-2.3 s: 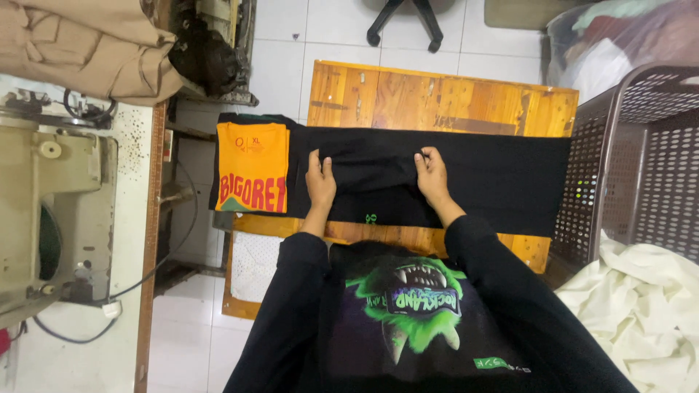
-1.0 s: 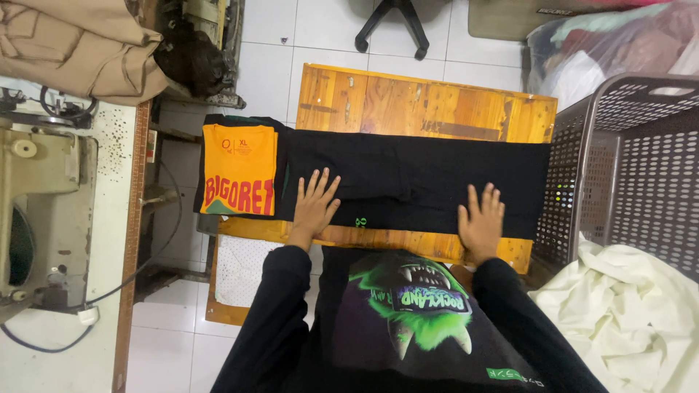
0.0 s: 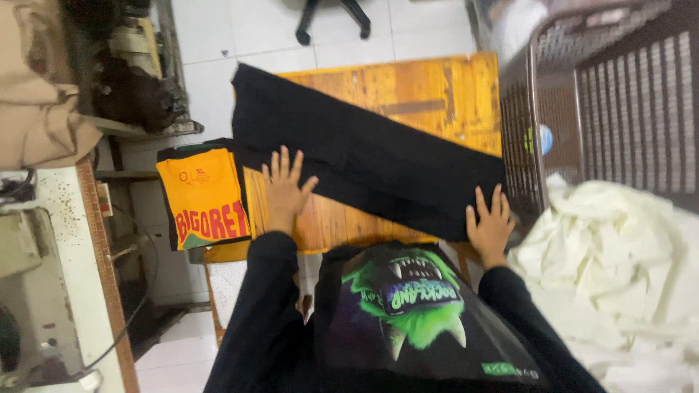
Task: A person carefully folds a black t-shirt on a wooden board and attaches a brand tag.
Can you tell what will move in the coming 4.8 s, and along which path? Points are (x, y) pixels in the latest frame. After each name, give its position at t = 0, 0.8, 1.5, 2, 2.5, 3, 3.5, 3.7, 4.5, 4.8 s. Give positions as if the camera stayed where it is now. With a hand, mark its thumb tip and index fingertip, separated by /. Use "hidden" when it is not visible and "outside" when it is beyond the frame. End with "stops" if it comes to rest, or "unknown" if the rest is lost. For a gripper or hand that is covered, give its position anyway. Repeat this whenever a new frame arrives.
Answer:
black t-shirt: (366, 156) (373, 154) (375, 159) (374, 180) (381, 202) (377, 211) (374, 205) (373, 188) (367, 160) (366, 163)
left hand: (316, 180)/(299, 154) (394, 229)/(395, 206) (377, 234)/(356, 234) (367, 262)/(363, 263) (371, 293)/(345, 271) (359, 343)/(368, 315) (354, 296)/(355, 289) (343, 250)/(340, 240) (339, 208)/(333, 199) (338, 212)/(334, 204)
right hand: (469, 211)/(476, 192) (452, 202)/(455, 183) (430, 229)/(451, 218) (433, 241)/(435, 252) (440, 273)/(439, 253) (455, 320)/(429, 298) (437, 271)/(432, 274) (428, 230)/(433, 232) (412, 183)/(410, 178) (410, 194)/(406, 190)

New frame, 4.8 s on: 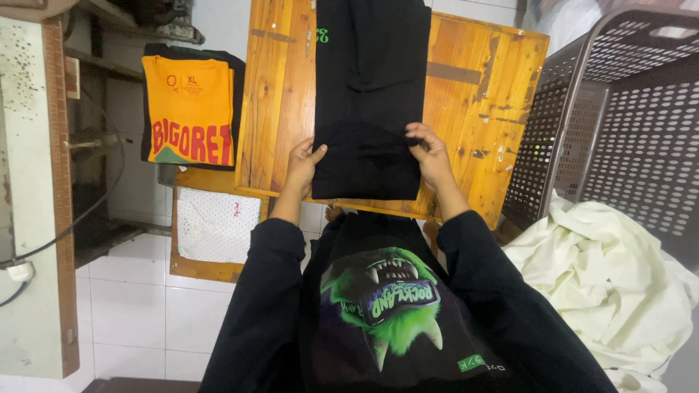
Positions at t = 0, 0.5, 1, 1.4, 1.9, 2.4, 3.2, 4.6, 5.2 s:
black t-shirt: (369, 98) (365, 118) (370, 139) (364, 147) (365, 150) stops
left hand: (323, 148)/(321, 138) (321, 235)/(323, 227) (324, 260)/(335, 256) (319, 269)/(333, 265) (351, 254)/(344, 248) (338, 260)/(313, 242) (337, 264)/(337, 252) (324, 259)/(327, 232) (326, 265)/(333, 253)
right hand: (409, 146)/(406, 140) (409, 241)/(404, 240) (402, 265)/(399, 275) (394, 264)/(392, 272) (398, 265)/(399, 277) (399, 266)/(396, 270) (400, 282)/(404, 279) (404, 256)/(401, 255) (398, 267)/(400, 268)

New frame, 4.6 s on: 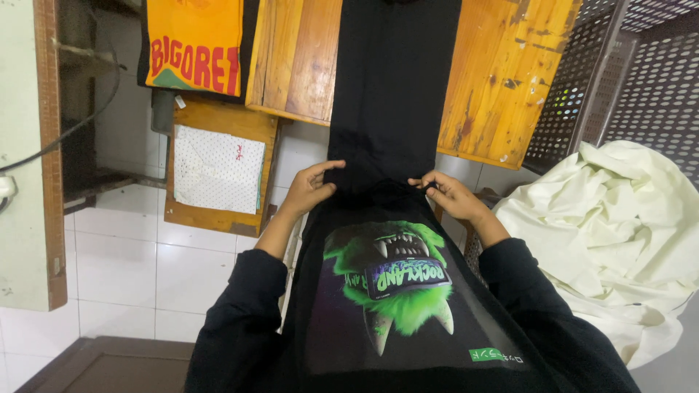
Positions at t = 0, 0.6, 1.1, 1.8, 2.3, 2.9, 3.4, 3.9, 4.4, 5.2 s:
black t-shirt: (393, 71) (390, 72) (392, 76) (400, 57) (400, 27) (399, 21) (400, 14) stops
left hand: (335, 190)/(339, 160) (335, 199)/(343, 186) (344, 205)/(360, 194) (359, 150)/(365, 136) (362, 75)/(359, 47) (341, 70)/(337, 60) (342, 61)/(336, 58) (339, 66)/(331, 63) (335, 62)/(331, 64) (341, 64)/(333, 57)
right hand: (423, 189)/(418, 189) (416, 198)/(417, 202) (413, 206)/(417, 213) (449, 147)/(438, 146) (450, 72)/(452, 64) (436, 83)/(442, 74) (448, 72)/(455, 70) (444, 77)/(453, 74) (452, 66)/(452, 69) (450, 69)/(466, 62)

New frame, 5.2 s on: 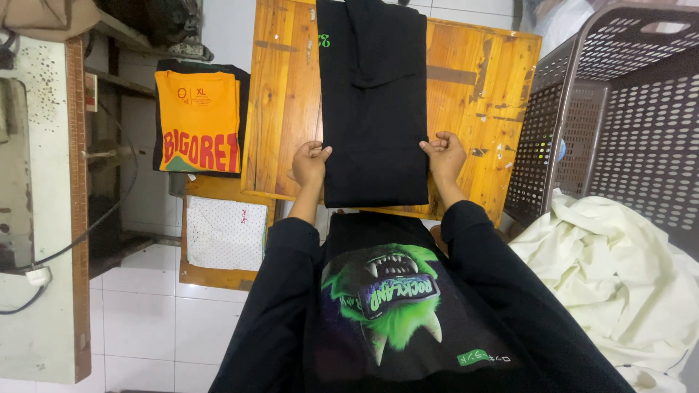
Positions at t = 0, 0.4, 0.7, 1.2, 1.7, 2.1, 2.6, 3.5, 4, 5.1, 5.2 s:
black t-shirt: (375, 106) (376, 106) (376, 107) (376, 107) (376, 107) (376, 107) (381, 112) stops
left hand: (328, 150)/(322, 144) (336, 155)/(324, 153) (330, 148)/(323, 154) (335, 151)/(330, 149) (335, 150)/(329, 148) (331, 151)/(322, 154) (340, 185)/(331, 186) (343, 171)/(328, 163) (338, 155)/(339, 151) (358, 171)/(351, 147) (362, 178)/(355, 152)
right hand: (423, 144)/(437, 137) (426, 146)/(434, 145) (427, 146)/(433, 144) (423, 146)/(429, 143) (425, 147)/(431, 142) (428, 145)/(434, 144) (434, 175)/(439, 183) (436, 167)/(444, 165) (435, 153)/(434, 150) (417, 165)/(429, 139) (413, 168)/(421, 142)

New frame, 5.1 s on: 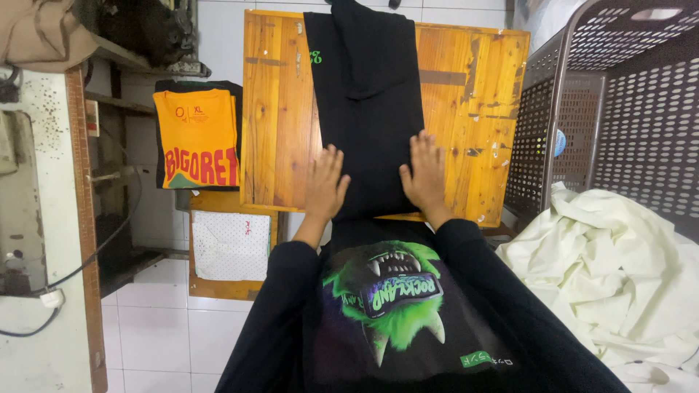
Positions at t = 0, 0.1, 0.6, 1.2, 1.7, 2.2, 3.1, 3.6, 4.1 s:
left hand: (346, 174)/(338, 151) (351, 181)/(343, 155) (331, 199)/(320, 203) (339, 205)/(333, 207) (340, 168)/(321, 159) (341, 185)/(336, 182) (333, 175)/(329, 173) (348, 178)/(330, 156) (360, 196)/(343, 169)
right hand: (405, 164)/(416, 137) (402, 168)/(408, 141) (423, 191)/(435, 188) (419, 196)/(422, 195) (422, 196)/(430, 194) (412, 191)/(432, 174) (361, 170)/(358, 172) (364, 155)/(366, 134) (416, 158)/(425, 136)

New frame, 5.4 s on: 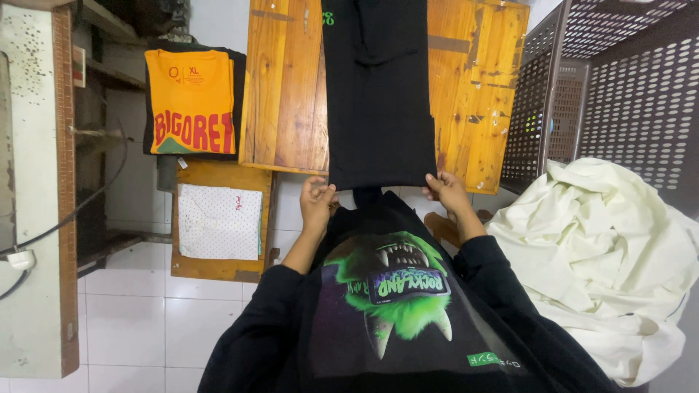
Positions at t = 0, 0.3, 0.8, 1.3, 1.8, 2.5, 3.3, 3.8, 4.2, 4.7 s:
black t-shirt: (378, 87) (379, 107) (380, 122) (385, 127) (395, 89) (389, 69) (393, 59) (392, 69) stops
left hand: (332, 187)/(324, 181) (335, 214)/(337, 203) (328, 234)/(332, 226) (332, 231)/(335, 221) (338, 113)/(335, 112) (331, 1)/(326, 5) (338, 11)/outside (343, 54)/(320, 49) (330, 73)/(328, 71) (343, 77)/(333, 77)
right hand: (428, 176)/(429, 181) (429, 203)/(435, 190) (431, 236)/(428, 230) (436, 237)/(434, 234) (456, 122)/(452, 119) outside/(447, 4) (453, 4)/outside (441, 55)/(454, 42) (442, 68)/(453, 56) (442, 71)/(444, 71)

